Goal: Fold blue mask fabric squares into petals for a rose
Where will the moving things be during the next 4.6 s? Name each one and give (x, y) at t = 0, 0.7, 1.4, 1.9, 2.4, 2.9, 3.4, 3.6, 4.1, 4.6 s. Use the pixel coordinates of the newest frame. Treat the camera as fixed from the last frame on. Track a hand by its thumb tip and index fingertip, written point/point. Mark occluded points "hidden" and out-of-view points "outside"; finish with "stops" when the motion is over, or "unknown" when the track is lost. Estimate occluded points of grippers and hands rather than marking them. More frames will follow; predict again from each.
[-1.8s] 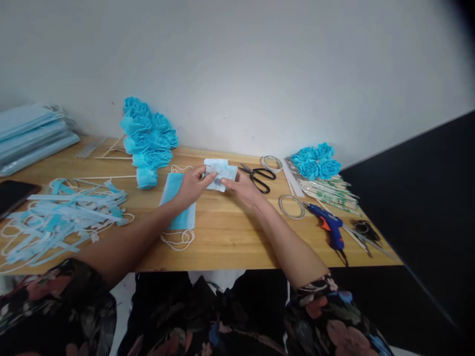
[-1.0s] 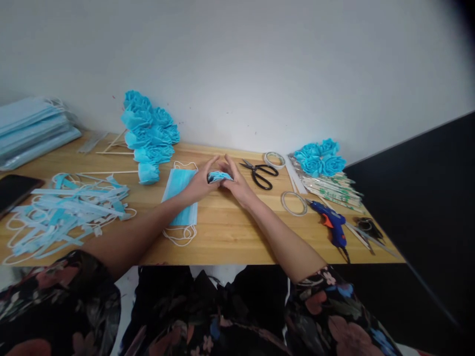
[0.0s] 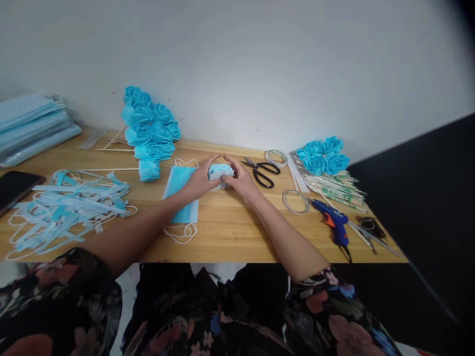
stack of blue mask fabric squares: (220, 173) (231, 159) (218, 165) (222, 166) (223, 163) (223, 166) (222, 170) (221, 172) (219, 178) (220, 173)
left hand: (220, 179)/(220, 154) (213, 153)/(228, 178) (221, 167)/(221, 166) (218, 167)/(216, 153) (214, 165)/(221, 157) (219, 169)/(224, 162) (217, 169)/(221, 164) (218, 168)/(218, 169) (219, 167)/(214, 172) (228, 173)/(227, 172)
right hand: (220, 177)/(222, 157) (235, 165)/(233, 161) (225, 168)/(230, 146) (228, 165)/(238, 144) (234, 165)/(234, 168) (225, 171)/(223, 163) (225, 171)/(223, 165) (226, 170)/(224, 170) (219, 177)/(223, 182) (221, 171)/(226, 180)

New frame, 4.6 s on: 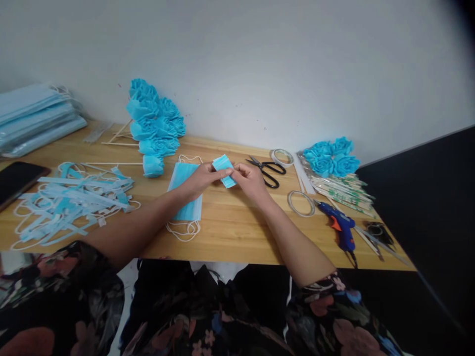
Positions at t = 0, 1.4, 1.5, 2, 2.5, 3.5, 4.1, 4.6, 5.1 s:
stack of blue mask fabric squares: (225, 171) (234, 170) (232, 172) (234, 176) (235, 168) (237, 171) (241, 168) (235, 175) (232, 173)
left hand: (234, 171)/(232, 170) (230, 171)/(228, 177) (230, 169)/(227, 177) (232, 173)/(226, 182) (230, 166)/(224, 175) (230, 174)/(225, 182) (226, 169)/(230, 168) (230, 173)/(223, 180) (228, 170)/(225, 173)
right hand: (227, 169)/(231, 178) (236, 163)/(236, 169) (234, 164)/(234, 171) (235, 161)/(236, 172) (233, 163)/(234, 169) (233, 164)/(238, 173) (243, 156)/(249, 170) (226, 168)/(231, 173) (237, 160)/(241, 175)

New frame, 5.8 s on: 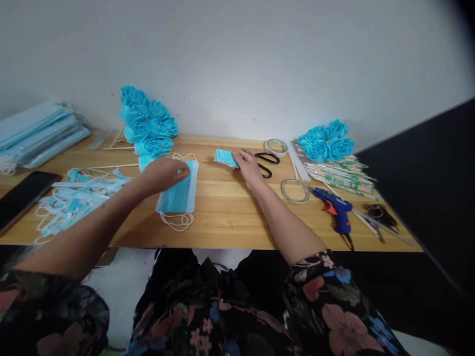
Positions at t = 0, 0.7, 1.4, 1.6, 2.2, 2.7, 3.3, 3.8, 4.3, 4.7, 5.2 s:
stack of blue mask fabric squares: (226, 158) (220, 164) (219, 170) (220, 172) (221, 166) (224, 165) (219, 158) (218, 161) (215, 161) (216, 161) (217, 164)
left hand: (189, 174)/(188, 176) (203, 163)/(204, 154) (223, 167)/(217, 170) (220, 167)/(216, 171) (217, 160)/(215, 162) (214, 160)/(221, 154) (211, 156)/(210, 164) (215, 159)/(217, 161) stops
right hand: (230, 149)/(232, 161) (225, 154)/(225, 163) (218, 158)/(224, 167) (217, 162)/(222, 166) (223, 156)/(227, 162) (224, 154)/(228, 160) (233, 143)/(222, 157) (218, 160)/(220, 163) (217, 160)/(219, 162) (218, 161)/(221, 161) (222, 160)/(223, 159)

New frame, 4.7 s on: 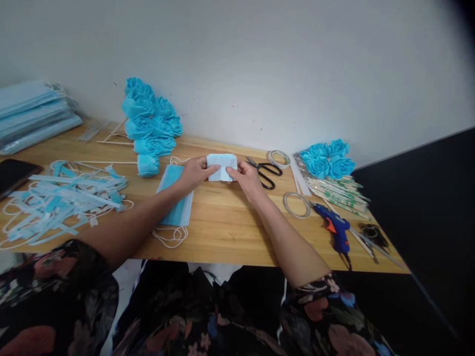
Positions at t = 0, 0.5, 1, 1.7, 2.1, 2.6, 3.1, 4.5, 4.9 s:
stack of blue mask fabric squares: (221, 167) (223, 171) (222, 173) (214, 172) (219, 172) (219, 175) (217, 178) (207, 163) (210, 167)
left hand: (220, 167)/(219, 165) (221, 167)/(219, 167) (214, 166)/(220, 167) (221, 161)/(213, 168) (220, 160)/(213, 172) (220, 164)/(212, 175) (223, 166)/(213, 176) (209, 149)/(205, 157) (212, 152)/(208, 161)
right hand: (224, 168)/(227, 168) (229, 167)/(229, 166) (225, 167)/(226, 170) (218, 175)/(222, 179) (222, 171)/(226, 173) (226, 170)/(224, 166) (225, 171)/(225, 173) (227, 165)/(232, 171) (227, 175)/(229, 173)

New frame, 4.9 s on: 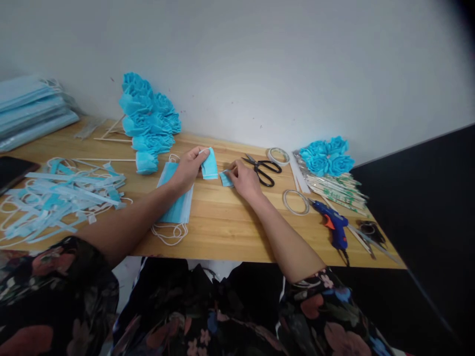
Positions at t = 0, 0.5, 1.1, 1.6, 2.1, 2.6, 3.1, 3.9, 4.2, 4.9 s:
stack of blue mask fabric squares: (209, 164) (211, 166) (213, 170) (213, 171) (215, 176) (212, 173) (217, 167) stops
left hand: (211, 150)/(207, 158) (213, 151)/(208, 160) (216, 157)/(212, 164) (218, 156)/(213, 164) (218, 163)/(215, 170) (215, 159)/(209, 167) (221, 163)/(218, 159) (218, 168)/(217, 148) stops
right hand: (227, 172)/(228, 170) (226, 176)/(222, 173) (233, 168)/(225, 165) (230, 170)/(223, 167) (227, 169)/(222, 165) (218, 182)/(215, 167) (223, 170)/(223, 165) (224, 171)/(220, 162) (226, 163)/(223, 167) (228, 164)/(231, 169)

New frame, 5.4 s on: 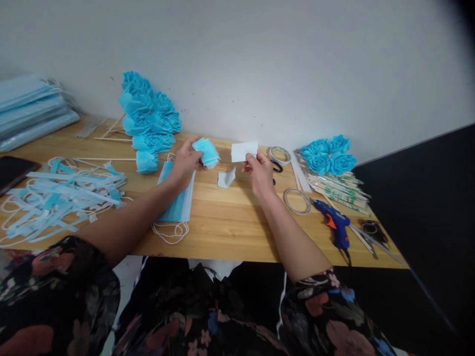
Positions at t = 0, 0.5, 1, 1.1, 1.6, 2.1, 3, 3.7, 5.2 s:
stack of blue mask fabric squares: (207, 152) (203, 150) (219, 163) (219, 165) (237, 164) (236, 176) (228, 177) (232, 186) (228, 187)
white fabric square: (244, 151) (239, 161) hidden hidden hidden hidden hidden hidden hidden
thin roll of white tape: (298, 201) (298, 201) (298, 201) (298, 201) (298, 201) (298, 201) (298, 201) (298, 201) (232, 155)
left hand: (203, 153)/(202, 137) (200, 147)/(197, 134) (220, 159)/(218, 142) (223, 162)/(221, 144) (216, 152)/(214, 141) (217, 162)/(222, 154) (214, 161)/(219, 152) (228, 184)/(231, 185) (223, 154)/(223, 165)
right hand: (245, 153)/(247, 157) (243, 161)/(244, 164) (233, 158)/(229, 153) (225, 163)/(225, 150) (235, 163)/(233, 147) (243, 165)/(237, 163) (234, 166)/(230, 154) (285, 187)/(279, 186) (262, 173)/(261, 165)

